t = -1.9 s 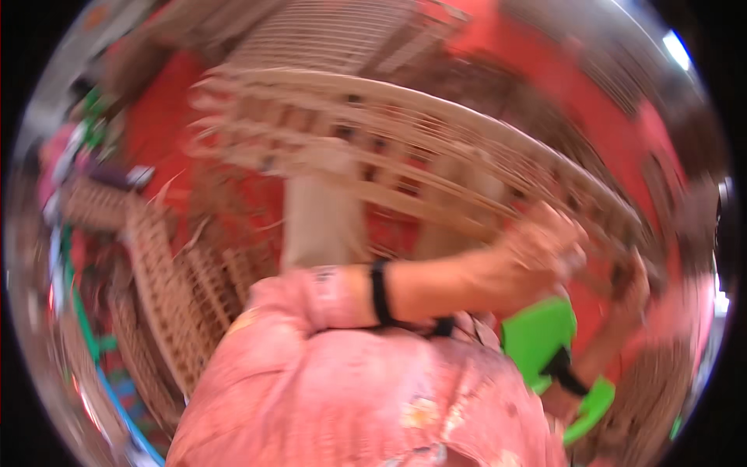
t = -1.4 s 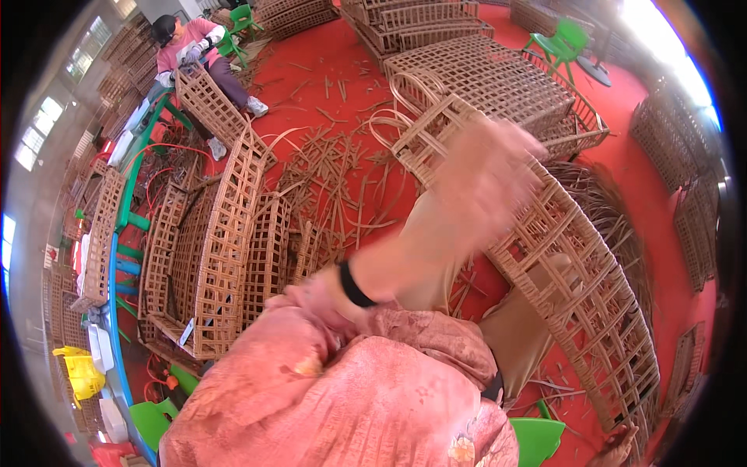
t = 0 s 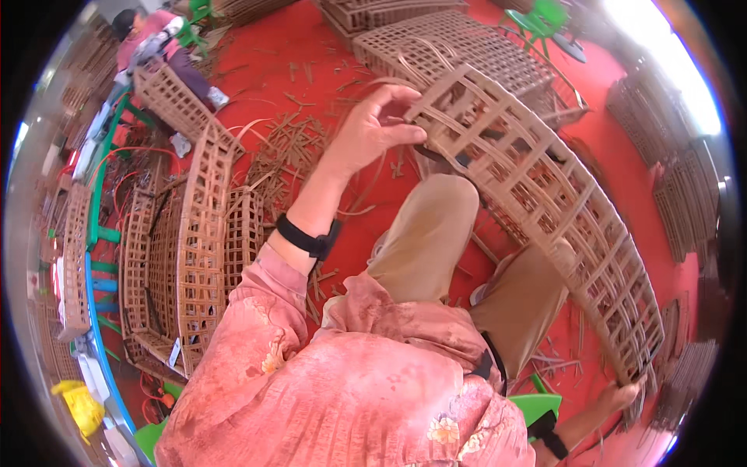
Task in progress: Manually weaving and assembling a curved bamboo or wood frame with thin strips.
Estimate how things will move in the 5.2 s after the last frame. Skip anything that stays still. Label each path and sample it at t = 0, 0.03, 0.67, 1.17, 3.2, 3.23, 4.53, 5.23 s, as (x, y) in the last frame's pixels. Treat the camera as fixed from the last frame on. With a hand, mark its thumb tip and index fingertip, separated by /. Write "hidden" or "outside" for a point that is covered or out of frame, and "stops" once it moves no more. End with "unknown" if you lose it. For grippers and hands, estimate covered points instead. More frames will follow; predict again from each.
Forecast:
long woven basket frame: (554, 204) (557, 205) (554, 260) (539, 232) (568, 173) (569, 175) (581, 202) (593, 213)
thin tan weaving strip: (543, 216) (543, 219) (521, 264) (519, 251) (511, 164) (512, 166) (569, 218) (596, 241)
left hand: (419, 135)/(415, 101) (420, 132)/(415, 98) (367, 174)/(354, 143) (409, 195)/(390, 155) (488, 179)/(505, 149) (488, 178)/(504, 149) (546, 227)/(563, 184) (576, 248)/(605, 230)
right hand: (634, 375)/(638, 367) (635, 373)/(639, 365) (651, 363)/(648, 355) (660, 406)/(664, 398) (517, 189)/(527, 162) (516, 189)/(527, 163) (578, 245)/(602, 226) (594, 272)/(619, 252)

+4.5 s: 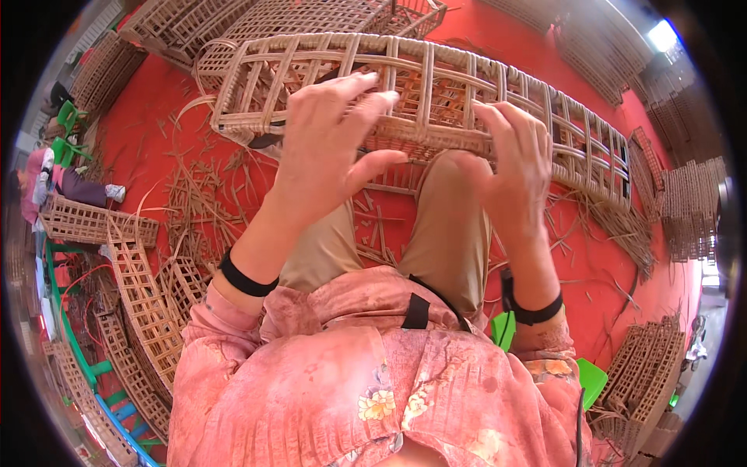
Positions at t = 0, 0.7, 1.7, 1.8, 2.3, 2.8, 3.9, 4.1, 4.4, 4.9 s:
long woven basket frame: (432, 105) (459, 108) (482, 121) (485, 122) (495, 126) (501, 141) (487, 153) (492, 158) (491, 163) (431, 145)
thin tan weaving strip: (426, 131) (482, 136) (460, 146) (456, 144) (472, 151) (474, 169) (468, 186) (476, 195) (472, 203) (416, 183)
left hand: (402, 155)/(392, 100) (459, 155)/(482, 119) (528, 194)/(551, 160) (531, 190)/(552, 157) (541, 195)/(565, 168) (540, 208)/(558, 198) (539, 236)/(558, 218) (547, 245)/(568, 222) (557, 255)/(579, 237) (571, 276)/(575, 263)
right hand: (461, 151)/(475, 116) (502, 168)/(518, 133) (544, 196)/(560, 171) (549, 192)/(567, 167) (556, 200)/(570, 175) (552, 213)/(569, 201) (566, 244)/(588, 227) (564, 248)/(586, 239) (565, 254)/(588, 244) (579, 256)/(591, 253)

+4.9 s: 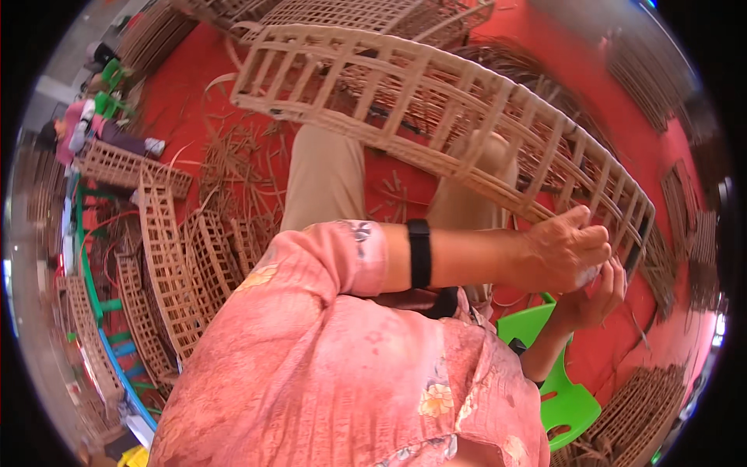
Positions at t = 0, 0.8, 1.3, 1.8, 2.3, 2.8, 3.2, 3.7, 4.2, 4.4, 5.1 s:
long woven basket frame: (449, 123) (454, 124) (454, 125) (468, 135) (468, 136) (477, 148) (474, 144) (456, 131) (431, 121) (410, 102) (422, 103)
thin tan weaving strip: (432, 158) (424, 157) (413, 156) (481, 190) (481, 192) (443, 181) (457, 190) (439, 175) (438, 172) (363, 137) (409, 156)
left hand: (579, 277)/(586, 264) (501, 214)/(521, 189) (490, 213)/(501, 192) (455, 194)/(470, 178) (452, 194)/(472, 174) (531, 264)/(553, 242) (575, 272)/(592, 254) (576, 283)/(585, 272) (436, 195)/(447, 156) (428, 182)/(446, 158) (476, 210)/(472, 190)
right hand: (592, 260)/(605, 259) (533, 229)/(544, 213) (531, 234)/(545, 221) (556, 251)/(572, 237) (550, 247)/(567, 236) (580, 267)/(604, 261) (586, 273)/(607, 270) (595, 279)/(611, 276) (468, 203)/(474, 176) (469, 192)/(470, 170) (532, 202)/(544, 189)

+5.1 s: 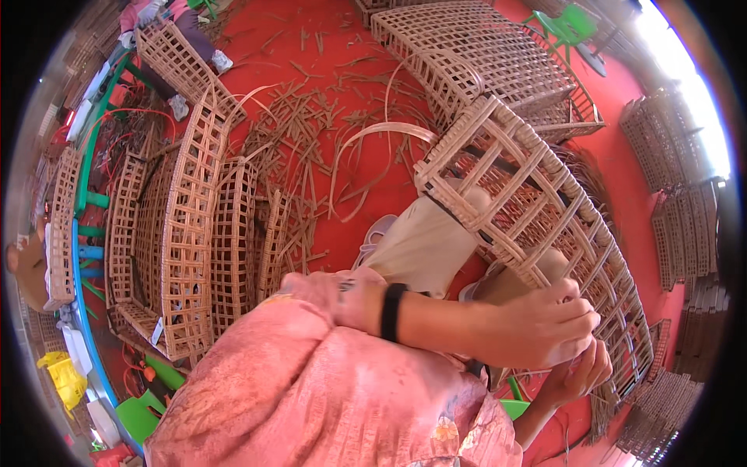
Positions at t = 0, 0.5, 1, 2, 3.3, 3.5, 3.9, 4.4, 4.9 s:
long woven basket frame: (554, 228) (555, 231) (570, 268) (553, 246) (540, 237) (549, 233) (565, 242) (558, 255) (559, 251)
thin tan weaving strip: (368, 131) (392, 115) (382, 99) (266, 109) (308, 140) (311, 137) (331, 119) (367, 151) (394, 151)
left hand: (560, 349)/(565, 335) (330, 98)/(361, 102) (587, 139)/(611, 94) (446, 226)/(455, 126) (482, 141)/(480, 126) (518, 209)/(524, 202) (502, 202)/(500, 191) (533, 231)/(548, 224) (539, 257)/(557, 245)
right hand: (576, 343)/(590, 339) (572, 340)/(591, 332) (601, 330)/(632, 293) (560, 253)/(540, 226) (530, 202)/(524, 207) (566, 228)/(556, 231) (532, 243)/(524, 233) (572, 261)/(567, 257) (561, 289)/(560, 266)

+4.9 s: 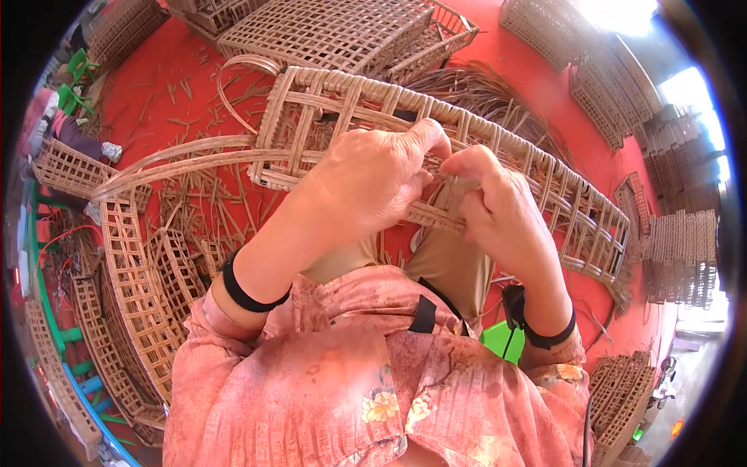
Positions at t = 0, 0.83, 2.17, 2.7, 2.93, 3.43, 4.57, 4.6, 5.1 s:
long woven basket frame: (449, 158) (461, 169) (485, 180) (497, 186) (503, 188) (505, 189) (511, 191) (513, 192) (506, 190)
thin tan weaving strip: (245, 156) (278, 155) (325, 166) (395, 174) (379, 168) (388, 174) (405, 167) (406, 167) (412, 169)
left hand: (422, 174)/(436, 153) (487, 197)/(503, 176) (535, 217)/(549, 202) (586, 247)/(595, 236) (566, 234)/(573, 220) (560, 234)/(568, 216) (590, 239)/(599, 227) (589, 238)/(599, 227) (585, 241)/(591, 230)
right hand: (471, 193)/(458, 171) (521, 211)/(514, 197) (554, 230)/(559, 202) (613, 255)/(624, 234) (589, 238)/(590, 222) (589, 232)/(586, 222) (605, 248)/(607, 238) (601, 248)/(603, 237) (588, 253)/(590, 236)

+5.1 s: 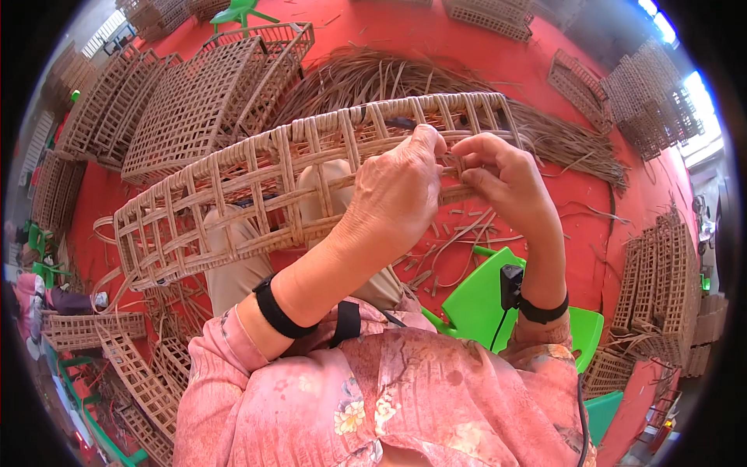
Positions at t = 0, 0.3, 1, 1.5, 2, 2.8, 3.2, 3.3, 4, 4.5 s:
long woven basket frame: (313, 181) (315, 181) (327, 177) (320, 178) (287, 189) (276, 192) (268, 184) (268, 189) (335, 163) (286, 187)
thin tan weaving strip: (286, 198) (292, 201) (325, 188) (325, 189) (313, 193) (301, 193) (292, 197) stops
thin tan weaving strip: (97, 225) (97, 225) (97, 225) (97, 225) (97, 225) (97, 225) (97, 225) (97, 225) (121, 233) (87, 232)
left hand: (437, 167)/(436, 150) (442, 170)/(440, 154) (494, 166)/(491, 152) (478, 153)/(475, 140) (500, 168)/(497, 158) (141, 282)/(126, 275) (132, 255)/(126, 242) (131, 253)/(129, 237) (106, 237)/(119, 217) unknown
right hand: (467, 173)/(458, 152) (476, 176)/(465, 154) (538, 152)/(537, 132) (514, 152)/(502, 146) (523, 151)/(524, 159) (600, 164)/(595, 159) (607, 173)/(602, 163) (584, 169)/(581, 157) (516, 118)/(523, 105) (448, 85)/(449, 58)

